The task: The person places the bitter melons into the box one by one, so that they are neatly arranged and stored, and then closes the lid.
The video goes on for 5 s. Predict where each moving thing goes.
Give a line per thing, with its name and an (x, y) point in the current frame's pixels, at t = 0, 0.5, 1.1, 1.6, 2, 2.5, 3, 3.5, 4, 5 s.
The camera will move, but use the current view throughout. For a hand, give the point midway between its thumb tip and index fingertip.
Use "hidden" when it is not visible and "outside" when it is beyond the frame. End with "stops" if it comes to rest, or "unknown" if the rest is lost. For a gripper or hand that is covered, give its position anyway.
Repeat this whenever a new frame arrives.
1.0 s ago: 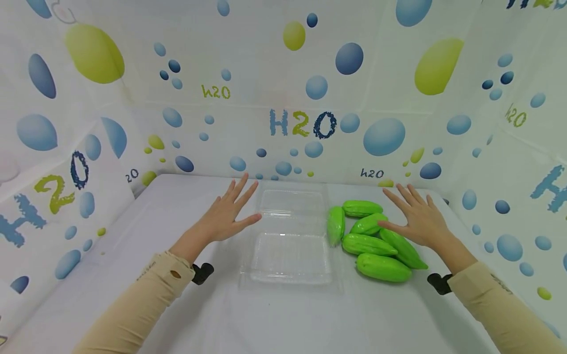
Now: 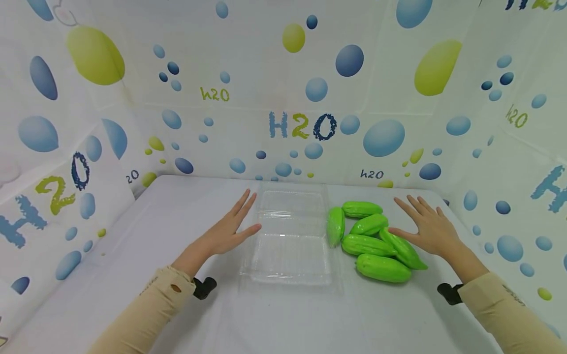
green bitter melon: (403, 250) (403, 250) (403, 250) (403, 250) (403, 250) (403, 250) (402, 249) (402, 246) (402, 241) (392, 231)
left hand: (251, 209) (247, 211) (247, 217) (249, 223) (250, 228) unknown
right hand: (387, 214) (390, 220) (392, 227) (388, 235) (388, 240) (387, 244) (388, 245) (388, 241) (389, 236) (379, 223)

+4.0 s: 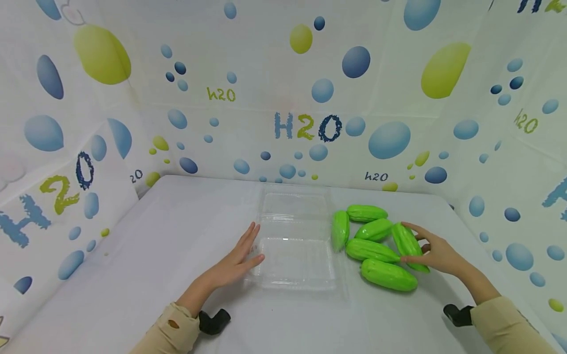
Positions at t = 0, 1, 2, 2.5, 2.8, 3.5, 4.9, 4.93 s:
green bitter melon: (409, 247) (399, 236) (378, 234) (366, 235) (359, 235) (344, 239) (312, 245) (312, 245)
right hand: (395, 240) (385, 228) (365, 227) (354, 229) (346, 230) (330, 232) (298, 237) (297, 238)

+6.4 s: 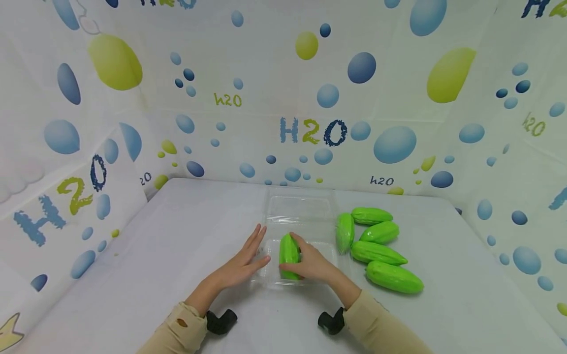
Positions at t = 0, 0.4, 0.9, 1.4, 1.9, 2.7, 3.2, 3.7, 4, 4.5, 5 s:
green bitter melon: (290, 257) (278, 255) stops
right hand: (278, 249) (270, 250) (265, 254) (266, 252) (267, 251) (270, 249) (280, 243) (293, 233) (301, 231) (313, 229) (330, 233)

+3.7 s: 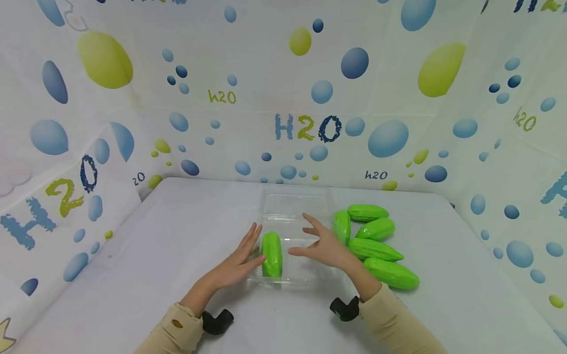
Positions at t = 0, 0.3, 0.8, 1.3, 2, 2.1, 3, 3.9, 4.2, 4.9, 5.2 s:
green bitter melon: (392, 273) (392, 273) (392, 273) (392, 273) (392, 273) (392, 273) (392, 273) (387, 272) (387, 272) (386, 263) (379, 256)
right hand: (289, 231) (297, 229) (310, 227) (326, 230) (359, 243) (363, 245) (383, 263) (381, 269) (382, 271) (382, 264) (375, 256)

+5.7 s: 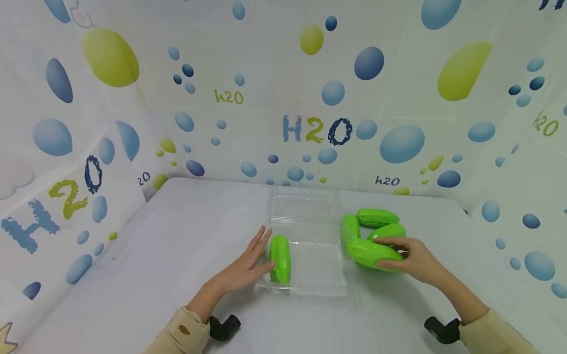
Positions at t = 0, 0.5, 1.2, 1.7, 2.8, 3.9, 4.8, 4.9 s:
green bitter melon: (375, 254) (362, 249) (345, 243) (335, 239) (317, 242) stops
right hand: (368, 252) (356, 248) (338, 242) (328, 238) (310, 241) (306, 246) (307, 240) (307, 238)

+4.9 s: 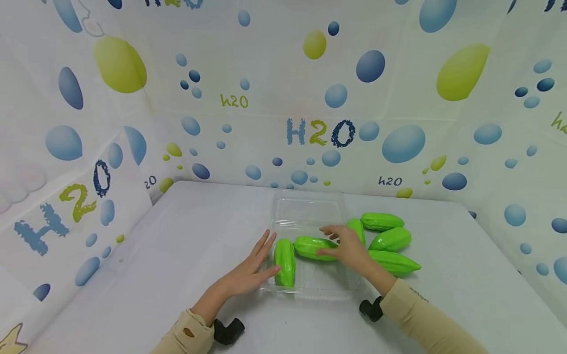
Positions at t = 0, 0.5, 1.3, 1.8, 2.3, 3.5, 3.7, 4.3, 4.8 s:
right hand: (311, 241) (310, 237) (322, 232) (330, 231) (339, 233) (367, 242) (370, 244) (379, 248) (380, 252)

